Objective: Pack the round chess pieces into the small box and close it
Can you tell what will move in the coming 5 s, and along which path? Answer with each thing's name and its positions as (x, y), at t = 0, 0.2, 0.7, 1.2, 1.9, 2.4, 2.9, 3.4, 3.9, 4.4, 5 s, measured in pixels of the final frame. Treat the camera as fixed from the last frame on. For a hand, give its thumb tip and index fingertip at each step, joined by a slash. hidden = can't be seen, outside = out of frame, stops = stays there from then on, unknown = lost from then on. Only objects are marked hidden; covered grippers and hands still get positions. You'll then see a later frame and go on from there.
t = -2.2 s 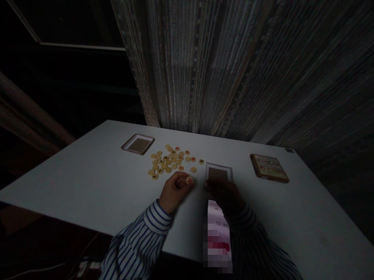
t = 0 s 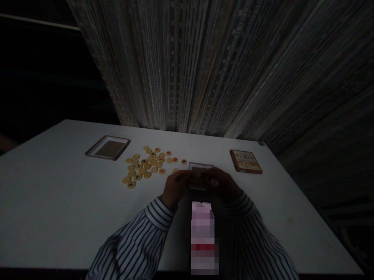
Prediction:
round wooden chess piece with red character: (199, 177) (206, 176) (208, 178) hidden hidden hidden hidden hidden hidden hidden hidden
left hand: (192, 173)/(194, 175) (186, 171)/(187, 172) (188, 177)/(188, 173) stops
right hand: (204, 180)/(200, 176) (208, 180)/(205, 176) (210, 183)/(206, 178) (207, 186)/(206, 184) (204, 186)/(205, 187) (203, 186)/(204, 188) (204, 185)/(202, 185) (205, 186)/(203, 188) (205, 186)/(203, 188) unknown

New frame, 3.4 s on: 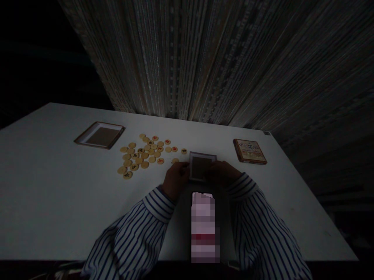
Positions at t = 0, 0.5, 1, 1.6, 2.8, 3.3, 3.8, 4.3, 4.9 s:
left hand: (187, 169)/(189, 164) (187, 170)/(188, 164) (187, 170)/(188, 164) (187, 170)/(187, 164) (189, 171)/(190, 165) (189, 171)/(190, 165) (187, 165)/(187, 167) (184, 162)/(184, 165) (180, 159)/(181, 166)

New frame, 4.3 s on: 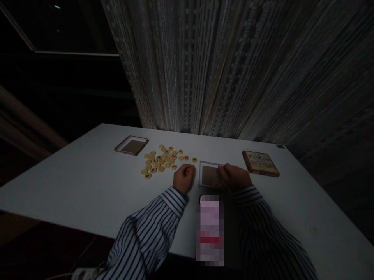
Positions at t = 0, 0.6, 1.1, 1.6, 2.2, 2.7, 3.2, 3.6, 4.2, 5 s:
round wooden chess piece with red character: (187, 167) (187, 167) (187, 167) (187, 167) (187, 167) (186, 165) (184, 164) (183, 161) (180, 160) (179, 161)
left hand: (194, 166)/(194, 170) (190, 164)/(192, 171) (190, 167)/(193, 173) (158, 141)/(163, 146) (168, 157)/(170, 154) (168, 159)/(170, 155) (168, 159)/(170, 156) (170, 162)/(172, 157) (176, 168)/(177, 161) (176, 165)/(177, 163)
right hand: (220, 167)/(224, 172) (216, 168)/(219, 172) (215, 167)/(217, 172) (198, 155)/(197, 155) (186, 167)/(187, 167) (189, 168)/(185, 170) (184, 164)/(180, 164) (183, 163)/(180, 161) (180, 162)/(177, 162) (179, 163)/(177, 163)

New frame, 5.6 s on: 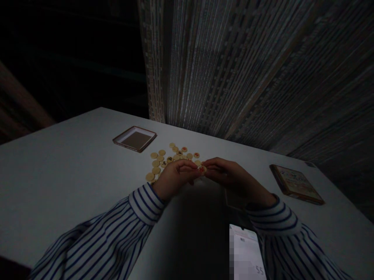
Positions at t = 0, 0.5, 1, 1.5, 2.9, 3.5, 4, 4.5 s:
round wooden chess piece with red character: (203, 170) (200, 171) (208, 171) (208, 180) hidden hidden hidden hidden
left hand: (203, 173)/(197, 170) (200, 172)/(196, 168) (190, 160)/(187, 160) (179, 153)/(177, 151) (173, 178)/(173, 174) (174, 178)/(174, 175) (174, 173)/(177, 170) (174, 166)/(179, 161)
right hand: (205, 174)/(201, 168) (203, 178)/(198, 167) (209, 175)/(204, 168) (209, 183)/(208, 183) (189, 176)/(188, 176) (187, 174)/(185, 173) (188, 174)/(185, 171) (189, 170)/(185, 167)

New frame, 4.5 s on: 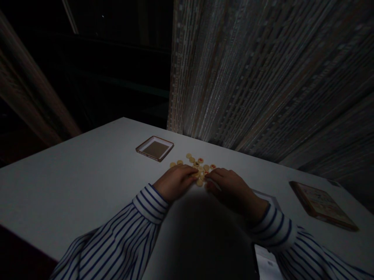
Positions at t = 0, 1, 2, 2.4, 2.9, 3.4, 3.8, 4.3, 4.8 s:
round wooden chess piece with red character: (196, 176) (198, 176) (202, 173) (204, 177) (222, 186) (237, 194) (252, 193) (276, 203) (267, 203)
left hand: (197, 178)/(200, 173) (196, 171)/(200, 172) (200, 171)/(202, 170) (201, 170)/(202, 172) (218, 181)/(217, 180) (239, 192)/(237, 185) (263, 197)/(252, 189) (278, 199)/(274, 199) (267, 199)/(264, 198)
right hand: (210, 183)/(206, 180) (205, 182)/(202, 175) (202, 180)/(200, 172) (206, 183)/(203, 173) (224, 193)/(221, 182) (240, 202)/(236, 187) (255, 204)/(251, 189) (279, 212)/(273, 198) (270, 209)/(262, 196)

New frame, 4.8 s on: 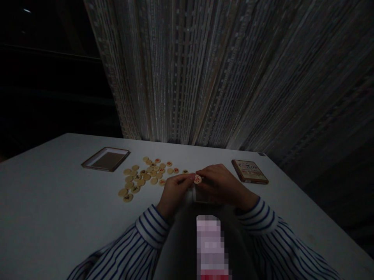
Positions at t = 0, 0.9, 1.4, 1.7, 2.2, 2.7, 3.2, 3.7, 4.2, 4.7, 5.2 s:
round wooden chess piece with red character: (198, 180) (201, 183) (207, 188) hidden hidden hidden hidden hidden hidden hidden hidden
left hand: (195, 177)/(197, 177) (196, 182)/(197, 181) (193, 186)/(195, 185) (191, 188)/(193, 185) (191, 190)/(193, 186) stops
right hand: (198, 184)/(195, 176) (201, 182)/(202, 184) (210, 192)/(205, 190) (206, 195)/(205, 196) (205, 194)/(203, 197) (204, 195)/(202, 196) (205, 196)/(202, 199) (206, 196)/(205, 199) (207, 196)/(205, 200) (206, 196)/(206, 200) (208, 199)/(208, 200)

